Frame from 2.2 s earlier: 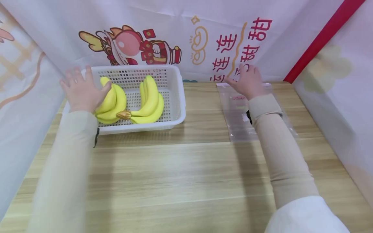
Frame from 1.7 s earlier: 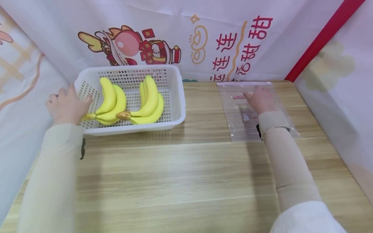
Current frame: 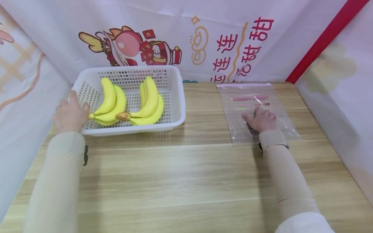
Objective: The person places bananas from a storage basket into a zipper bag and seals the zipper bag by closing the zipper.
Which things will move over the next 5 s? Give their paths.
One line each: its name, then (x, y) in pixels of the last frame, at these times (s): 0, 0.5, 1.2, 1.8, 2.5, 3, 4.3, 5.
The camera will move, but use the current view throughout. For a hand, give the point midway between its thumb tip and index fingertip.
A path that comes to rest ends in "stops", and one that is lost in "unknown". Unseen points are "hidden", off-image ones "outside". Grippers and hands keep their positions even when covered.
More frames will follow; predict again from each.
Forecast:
clear zipper bag with pink seal: (255, 111) (253, 113) (251, 117) (251, 119) (249, 118) (249, 117) (246, 114) (246, 115)
right hand: (247, 111) (246, 112) (247, 114) (245, 118) (242, 118) (240, 121) (237, 114) (233, 114)

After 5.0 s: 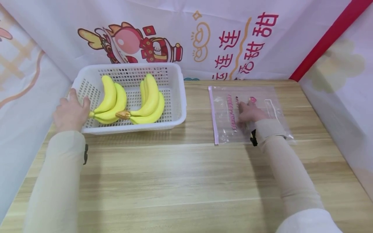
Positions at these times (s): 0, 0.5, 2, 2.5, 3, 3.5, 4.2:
clear zipper bag with pink seal: (248, 114) (249, 114) (248, 112) (249, 110) (248, 105) (249, 103) (251, 100)
right hand: (235, 112) (208, 112) (211, 115) (215, 113) (221, 107) (221, 104) (233, 88)

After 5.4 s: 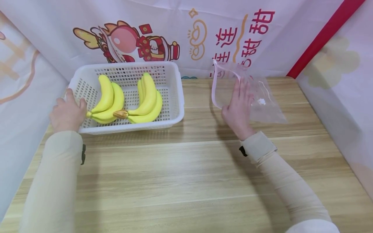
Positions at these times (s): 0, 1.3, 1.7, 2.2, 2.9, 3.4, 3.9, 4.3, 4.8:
banana bunch with brown stem: (146, 102) (146, 102) (146, 102) (147, 102) (146, 101) (144, 99) (144, 99) (144, 98) (146, 86)
left hand: (73, 93) (118, 84) (139, 91) (146, 102) (146, 97) (144, 91) (147, 102) (145, 95) (142, 83)

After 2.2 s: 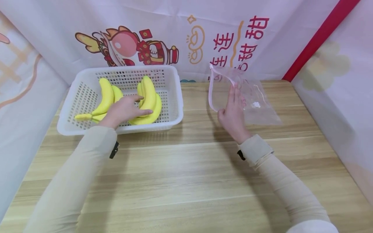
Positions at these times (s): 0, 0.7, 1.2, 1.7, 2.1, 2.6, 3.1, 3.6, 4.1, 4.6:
banana bunch with brown stem: (146, 104) (146, 103) (143, 102) (144, 101) (144, 100) (146, 89) (156, 84) (167, 83) (177, 79) (194, 89)
left hand: (146, 104) (145, 100) (144, 93) (147, 104) (145, 98) (142, 86) (147, 77) (160, 77) (167, 77) (183, 81)

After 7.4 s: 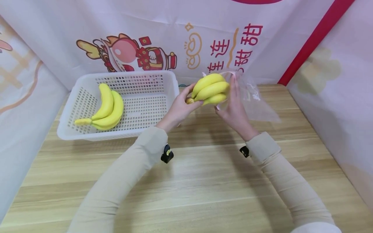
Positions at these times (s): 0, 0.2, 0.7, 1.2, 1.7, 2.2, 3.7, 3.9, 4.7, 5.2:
clear zipper bag with pink seal: (242, 96) (243, 96) (242, 97) (239, 98) (235, 98) (232, 96) stops
banana bunch with brown stem: (210, 90) (210, 90) (211, 91) (211, 91) (213, 90) (218, 89) (224, 91) stops
left hand: (197, 91) (197, 92) (200, 93) (200, 96) (198, 99) (198, 97) (130, 91) (123, 95) (114, 104) (109, 109)
right hand: (221, 92) (221, 92) (221, 92) (220, 91) (221, 88) (223, 84) (232, 77) (232, 77) unknown

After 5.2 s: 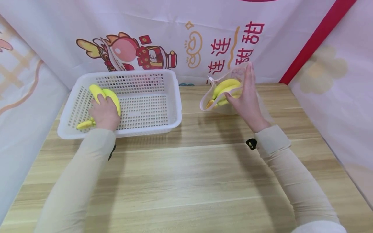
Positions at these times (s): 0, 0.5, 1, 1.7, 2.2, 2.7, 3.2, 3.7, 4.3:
banana bunch with yellow stem: (104, 104) (104, 104) (106, 103) (112, 100) (118, 92) (136, 87) (155, 86) (169, 85) (183, 87)
left hand: (109, 108) (108, 106) (110, 103) (114, 94) (118, 86) (132, 82) (146, 79) (157, 78) (166, 80)

